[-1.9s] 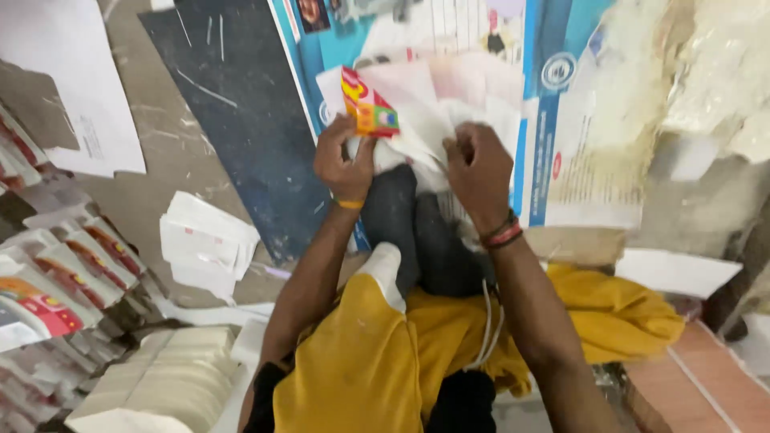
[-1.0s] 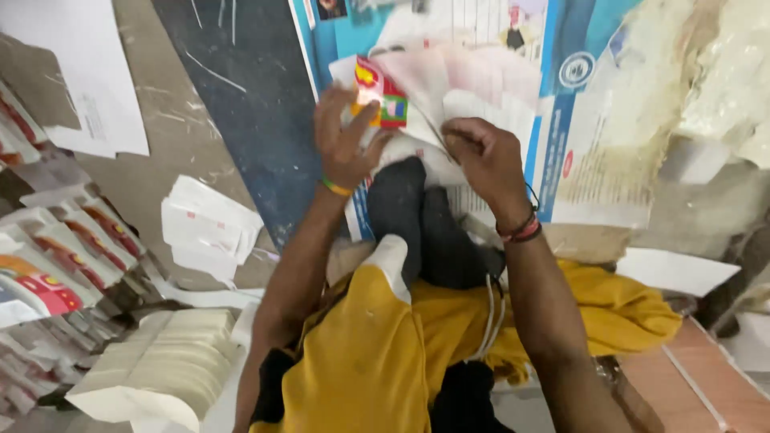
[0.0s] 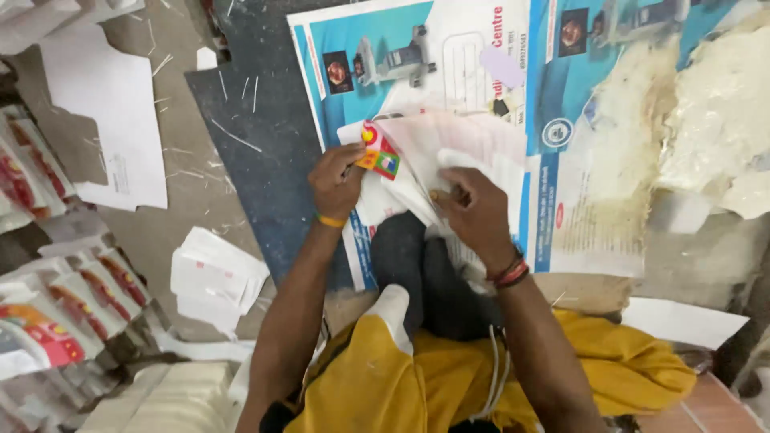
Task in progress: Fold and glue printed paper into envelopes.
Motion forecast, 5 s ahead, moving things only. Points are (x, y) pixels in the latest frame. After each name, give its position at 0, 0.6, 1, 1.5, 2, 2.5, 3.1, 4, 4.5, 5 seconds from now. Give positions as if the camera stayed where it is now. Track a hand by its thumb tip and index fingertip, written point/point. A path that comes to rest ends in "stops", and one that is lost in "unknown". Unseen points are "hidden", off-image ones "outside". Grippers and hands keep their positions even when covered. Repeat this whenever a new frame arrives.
stack of printed envelope blanks: (436, 166) (433, 155) (432, 151) (435, 147) (430, 145) (431, 148) (429, 144) (433, 138) (420, 164) (420, 134)
left hand: (363, 155)/(360, 150) (362, 150)/(359, 142) (360, 146)/(356, 141) (360, 140)/(355, 137) (357, 135)/(352, 133) (358, 143)/(352, 141) (355, 139)/(349, 141) (435, 175)/(418, 112) (438, 212)/(409, 145) (421, 209)/(405, 121)
right hand: (439, 188)/(450, 165) (438, 184)/(442, 168) (429, 197)/(440, 171) (428, 182)/(439, 155) (431, 188)/(441, 164) (419, 194)/(430, 165) (421, 190)/(437, 153) (470, 221)/(467, 210) (447, 151)/(433, 141) (461, 199)/(452, 195)

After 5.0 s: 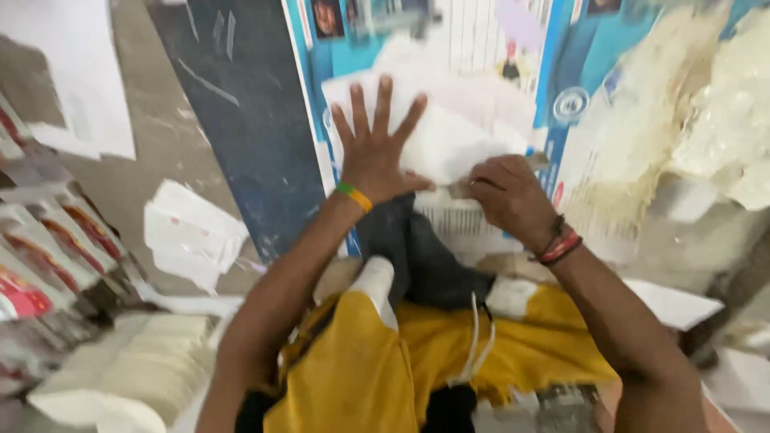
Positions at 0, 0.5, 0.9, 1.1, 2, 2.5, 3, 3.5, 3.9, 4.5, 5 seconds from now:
stack of printed envelope blanks: (439, 126) (459, 166) (413, 145) (409, 146) (447, 206) (414, 193) (429, 235) (505, 268) (430, 221) (435, 262) (502, 233)
left hand: (431, 204)/(425, 112) (451, 213)/(449, 137) (427, 238)/(438, 203) (429, 234)/(439, 193) (391, 223)/(400, 187) (352, 154)/(390, 134) (428, 236)/(435, 198) (503, 289)/(500, 286) (388, 187)/(393, 173) (400, 290)/(430, 284) (435, 258)/(481, 234)
right hand: (475, 198)/(467, 193) (468, 221)/(503, 198) (452, 199)/(474, 184) (447, 187)/(482, 169) (530, 235)/(518, 190) (512, 207)/(465, 160) (513, 193)/(449, 179) (589, 214)/(543, 219) (466, 233)/(477, 209) (471, 253)/(458, 195) (625, 180)/(577, 212)

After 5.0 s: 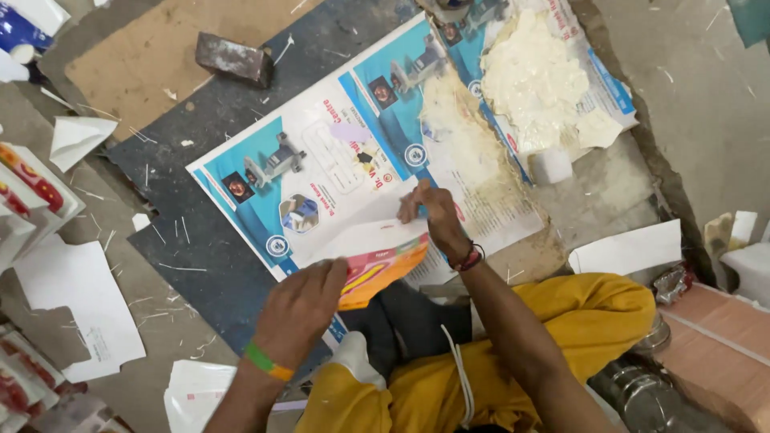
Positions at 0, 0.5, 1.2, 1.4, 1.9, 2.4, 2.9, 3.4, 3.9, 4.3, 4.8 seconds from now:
stack of printed envelope blanks: (371, 255) (343, 287) (357, 266) (358, 264) (349, 265) (380, 248) (382, 280) (375, 296) (379, 238) (350, 200) (378, 189)
left hand: (330, 297)/(346, 263) (288, 295)/(299, 266) (306, 260)/(318, 241) (306, 263)/(320, 244) (306, 270)/(322, 253) (357, 266)/(343, 252) (362, 290)/(366, 273) (363, 293)/(360, 265) (365, 258)/(360, 236) (352, 238)/(352, 225) (357, 212)/(347, 192)
right hand: (428, 178)/(422, 213) (383, 226)/(345, 235) (401, 212)/(356, 217) (399, 209)/(356, 218) (352, 289)/(353, 267) (409, 237)/(412, 219) (379, 266)/(382, 246) (370, 267)/(368, 241) (397, 239)/(410, 200) (389, 211)/(370, 199) (394, 208)/(395, 192)

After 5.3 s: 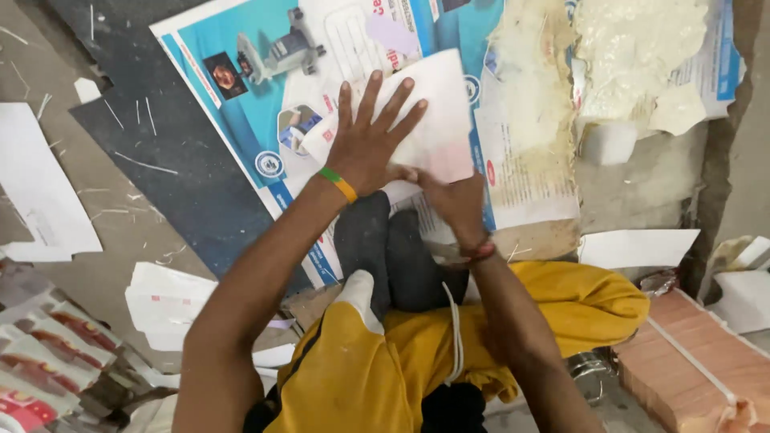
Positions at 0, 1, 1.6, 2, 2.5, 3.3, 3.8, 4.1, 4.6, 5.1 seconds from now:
stack of printed envelope blanks: (409, 123) (426, 139) (441, 143) (433, 144) stops
white glue sponge block: (609, 142) (609, 142) (609, 142) (609, 142) (616, 179) (633, 162) (533, 108) (511, 100) (433, 124) (447, 117)
left hand: (400, 167)/(422, 100) (416, 198)/(448, 118) (421, 185)/(456, 109) (421, 185)/(461, 105) (478, 145)/(478, 77) (452, 128)/(436, 84) (429, 165)/(398, 96) (429, 177)/(398, 99) (431, 171)/(380, 98) (430, 175)/(382, 101)
right hand: (431, 158)/(441, 150) (473, 135)/(496, 157) (469, 147)/(483, 157) (450, 121)/(457, 133) (613, 186)/(654, 175) (622, 170)/(620, 157) (507, 121)/(539, 83) (486, 124)/(516, 85) (455, 146)/(441, 124) (469, 144)/(456, 111)

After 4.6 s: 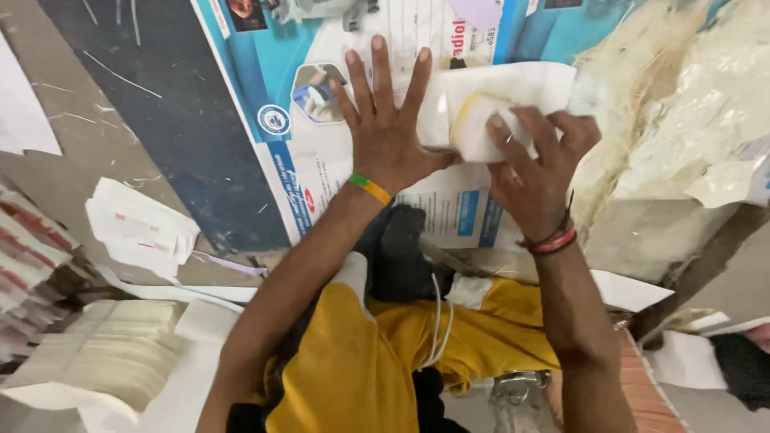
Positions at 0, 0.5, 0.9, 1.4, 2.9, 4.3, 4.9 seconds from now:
stack of printed envelope blanks: (457, 126) (457, 126) (457, 126) (457, 126) (457, 126) (512, 220) (566, 362)
white glue sponge block: (485, 127) (504, 118) (549, 111) (586, 141) (608, 60) (668, 211) (668, 211)
left hand: (458, 167)/(423, 64) (456, 170)/(424, 68) (451, 158)/(415, 52) (449, 162)/(411, 59) (461, 167)/(429, 57) (442, 102)/(439, 77) (398, 140)/(410, 117)
right hand: (499, 151)/(493, 124) (516, 151)/(517, 111) (535, 144)/(556, 109) (539, 161)/(579, 125) (561, 94)/(643, 72) (396, 191)/(416, 174) (397, 196)/(418, 179)

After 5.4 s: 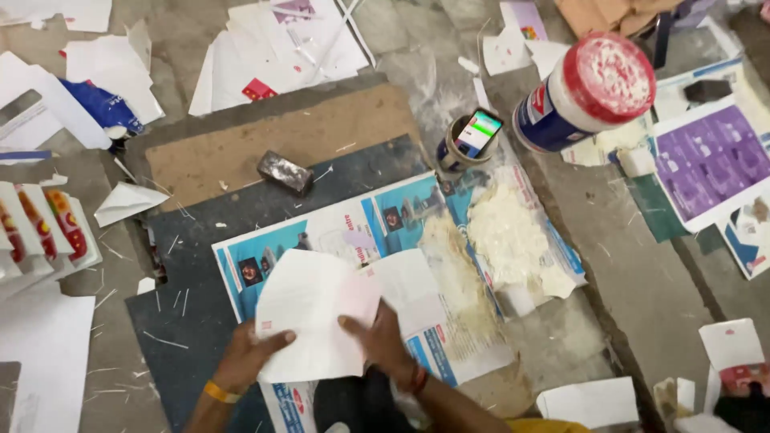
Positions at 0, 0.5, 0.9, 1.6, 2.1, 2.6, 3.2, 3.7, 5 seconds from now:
stack of printed envelope blanks: (403, 292) (403, 292) (403, 292) (391, 283) (395, 282) (388, 268) (366, 292) (361, 276) (352, 287)
stack of printed envelope blanks: (315, 315) (255, 349) (204, 355) (243, 314) stops
left hand: (293, 339)/(293, 328) (232, 374)/(223, 375) (171, 362)/(154, 356) (375, 315)/(380, 299) (366, 311)/(353, 286) (362, 333)/(363, 307) (340, 301)/(349, 284) (344, 331)/(357, 318) (341, 340)/(348, 319)
right hand: (339, 328)/(349, 318) (301, 349)/(306, 345) (407, 340)/(407, 338) (421, 330)/(422, 328) (422, 332)/(428, 322) (411, 314)/(416, 303) (378, 356)/(384, 347) (399, 319)/(394, 326) (396, 321)/(399, 302)

